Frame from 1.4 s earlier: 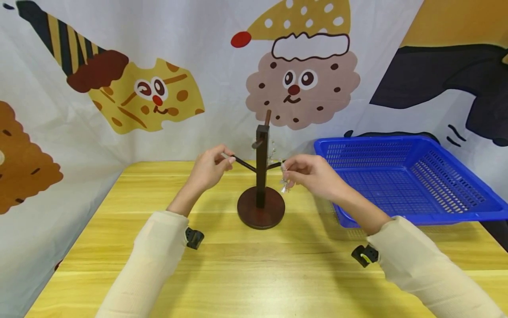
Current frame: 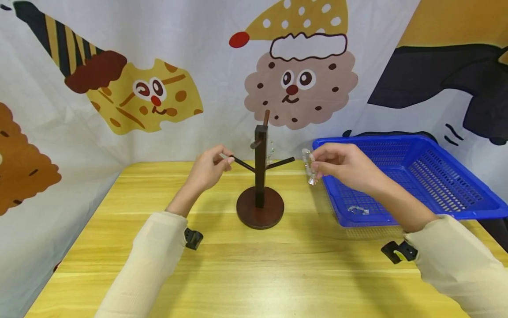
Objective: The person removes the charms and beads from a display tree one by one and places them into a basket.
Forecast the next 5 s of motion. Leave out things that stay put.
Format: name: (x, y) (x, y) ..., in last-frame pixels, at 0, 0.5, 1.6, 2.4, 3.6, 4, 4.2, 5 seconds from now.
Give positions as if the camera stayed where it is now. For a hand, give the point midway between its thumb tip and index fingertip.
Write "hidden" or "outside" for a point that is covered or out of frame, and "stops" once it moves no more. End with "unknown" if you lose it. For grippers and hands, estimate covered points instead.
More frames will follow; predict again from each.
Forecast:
clear bead bracelet with silver charm: (309, 166) (329, 166) (359, 194) (355, 209) stops
right hand: (312, 165) (335, 165) (368, 192) (363, 184) (307, 168) (295, 163) stops

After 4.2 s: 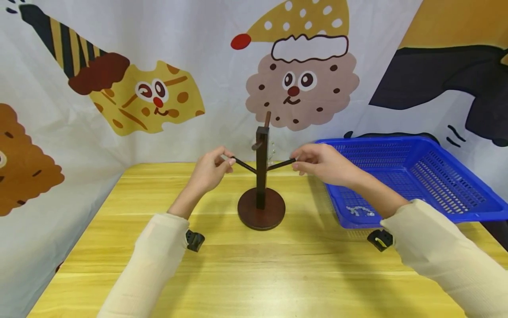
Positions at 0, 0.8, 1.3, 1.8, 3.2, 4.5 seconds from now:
left hand: (236, 159) (238, 155) (252, 149) (259, 147) (237, 138) (234, 123)
right hand: (293, 163) (294, 163) (293, 163) (293, 164) (287, 176) (269, 184)

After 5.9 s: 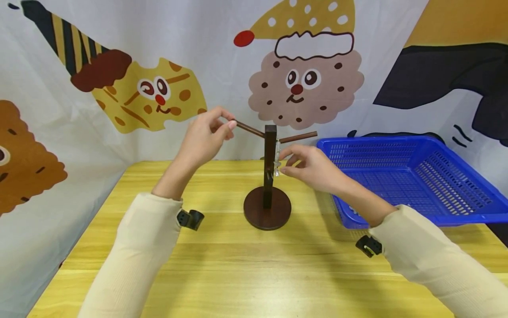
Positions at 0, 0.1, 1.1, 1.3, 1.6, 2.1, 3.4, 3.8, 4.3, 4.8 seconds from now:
pale bead bracelet with silver charm: (277, 159) (277, 159) (278, 160) (279, 161) (281, 161) (285, 159) (308, 152) (312, 149) (320, 146) (334, 152)
right hand: (281, 166) (281, 166) (279, 168) (280, 167) (282, 166) (288, 163) (312, 155) (318, 150) (327, 144) (344, 148)

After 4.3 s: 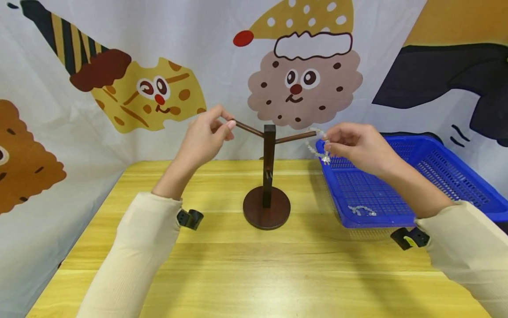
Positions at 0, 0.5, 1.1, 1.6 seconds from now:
pale bead bracelet with silver charm: (319, 146) (333, 152) (359, 172) (371, 192)
right hand: (326, 144) (343, 148) (370, 168) (382, 188)

